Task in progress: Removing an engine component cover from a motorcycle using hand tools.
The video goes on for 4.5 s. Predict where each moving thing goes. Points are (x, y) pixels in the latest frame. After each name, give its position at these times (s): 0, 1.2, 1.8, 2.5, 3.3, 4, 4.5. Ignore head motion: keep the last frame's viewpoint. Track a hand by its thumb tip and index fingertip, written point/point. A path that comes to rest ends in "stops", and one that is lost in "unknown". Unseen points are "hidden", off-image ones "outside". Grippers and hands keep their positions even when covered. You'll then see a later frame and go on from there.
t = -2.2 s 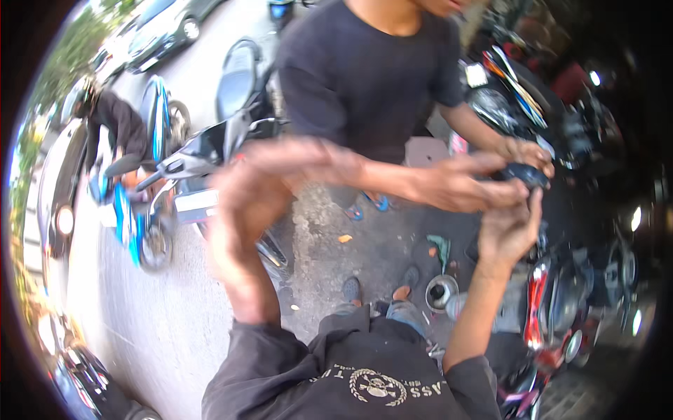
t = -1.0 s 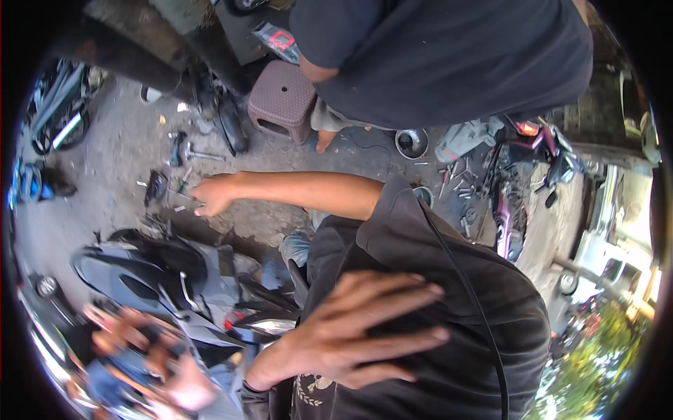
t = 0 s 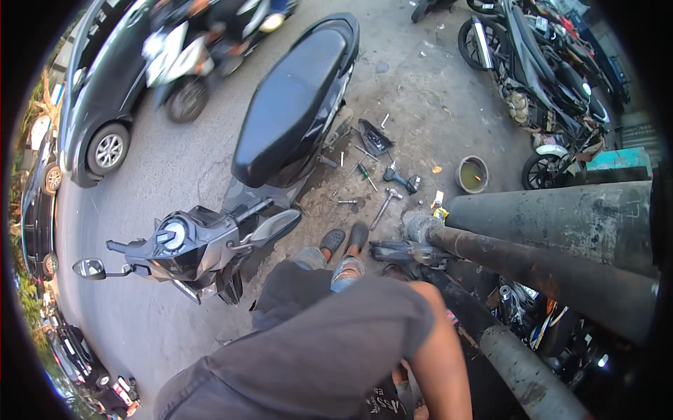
small silver wrench: (342, 159) (342, 159) (342, 159) (348, 160) (348, 131) (337, 128) (337, 131)
left hand: outside (330, 263)/(325, 267) (360, 178)/(357, 178) (352, 168)/(356, 177) (358, 154)/(356, 152) (338, 154)/(327, 147) (337, 153)/(329, 149)
right hand: (445, 309)/(444, 304) (366, 259)/(370, 258) (372, 160)/(371, 159) (351, 162)/(349, 162) (352, 133)/(349, 131) (336, 130)/(335, 127) (336, 129)/(335, 129)

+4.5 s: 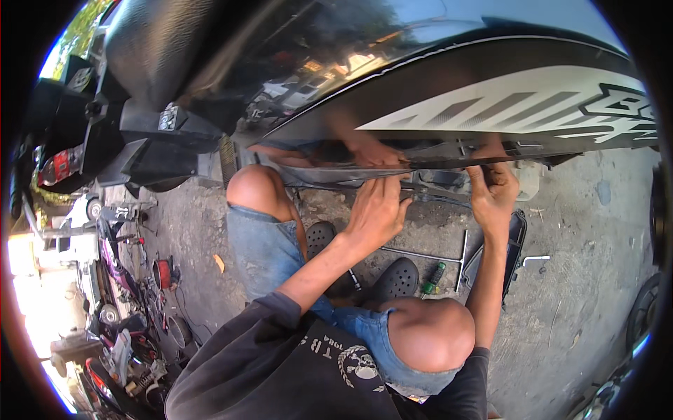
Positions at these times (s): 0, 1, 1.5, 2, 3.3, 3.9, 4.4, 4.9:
left hand: (408, 201)/(403, 176) (390, 197)/(388, 182) (385, 196)/(387, 178) (385, 195)/(387, 176) (391, 211)/(388, 191) stops
right hand: (467, 161)/(467, 156) (447, 161)/(465, 151) (447, 148)/(456, 145) (432, 163)/(445, 162) (430, 161)/(433, 152) (442, 166)/(445, 164) (422, 167)/(420, 156) (417, 167)/(414, 155)

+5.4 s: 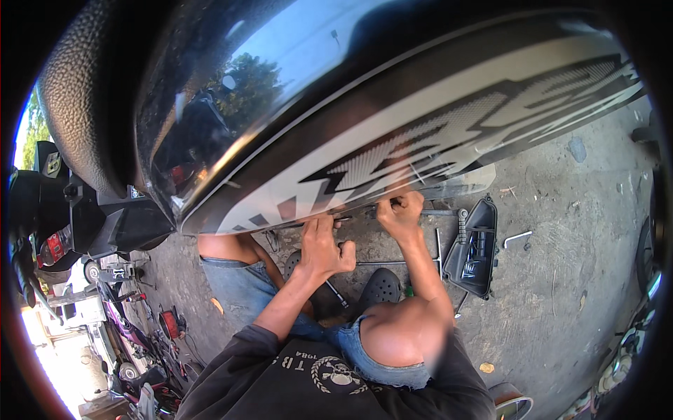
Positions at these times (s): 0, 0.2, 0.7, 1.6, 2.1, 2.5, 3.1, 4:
right hand: (380, 183)/(381, 178) (384, 189)/(387, 186) (331, 192)/(322, 182) (388, 186)/(386, 180) (385, 186)/(383, 183) (356, 195)/(349, 186) (376, 189)/(374, 182) (368, 183)/(367, 174)

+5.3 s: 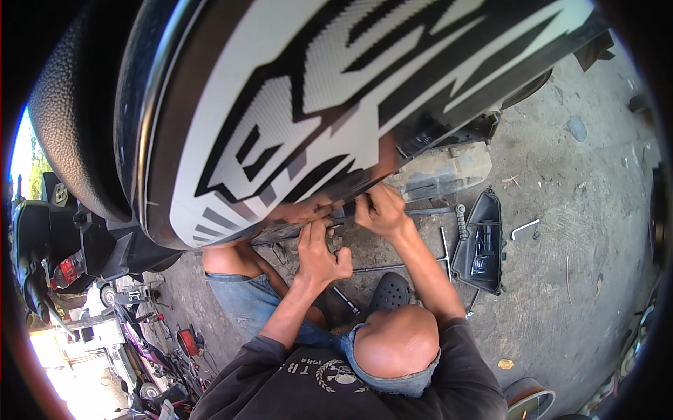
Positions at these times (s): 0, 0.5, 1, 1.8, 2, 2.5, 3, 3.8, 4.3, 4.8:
right hand: (358, 187)/(359, 183) (325, 202)/(309, 188) (368, 187)/(366, 182) (366, 191)/(370, 186) (367, 188)/(371, 184) (366, 191)/(370, 187) (365, 192)/(374, 190) (336, 195)/(332, 185) (310, 207)/(287, 195) (368, 187)/(365, 182)

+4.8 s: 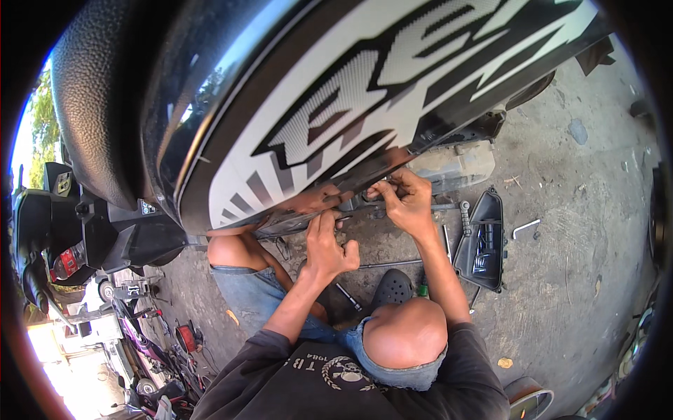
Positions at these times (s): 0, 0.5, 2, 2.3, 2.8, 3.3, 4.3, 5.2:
small silver wrench: (373, 186) (376, 191) (376, 190) (382, 184) (392, 175) (374, 186) hidden (376, 186)
right hand: (377, 182)/(375, 177) (377, 188)/(379, 184) (377, 188)/(383, 184) (337, 192)/(330, 180) (388, 178)/(388, 173) (375, 184)/(376, 181) (327, 193)/(319, 187) (378, 186)/(378, 183)

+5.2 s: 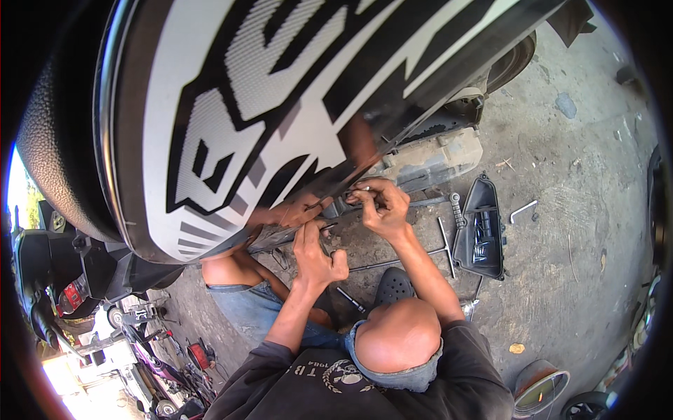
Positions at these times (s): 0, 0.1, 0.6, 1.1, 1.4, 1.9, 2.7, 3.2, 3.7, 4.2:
right hand: (361, 188)/(360, 185) (359, 187)/(357, 184) (312, 210)/(300, 196) (349, 185)/(343, 177) (355, 183)/(350, 178) (360, 185)/(361, 183) (350, 189)/(344, 176) (359, 185)/(356, 179) (366, 190)/(365, 187) (357, 185)/(356, 180)

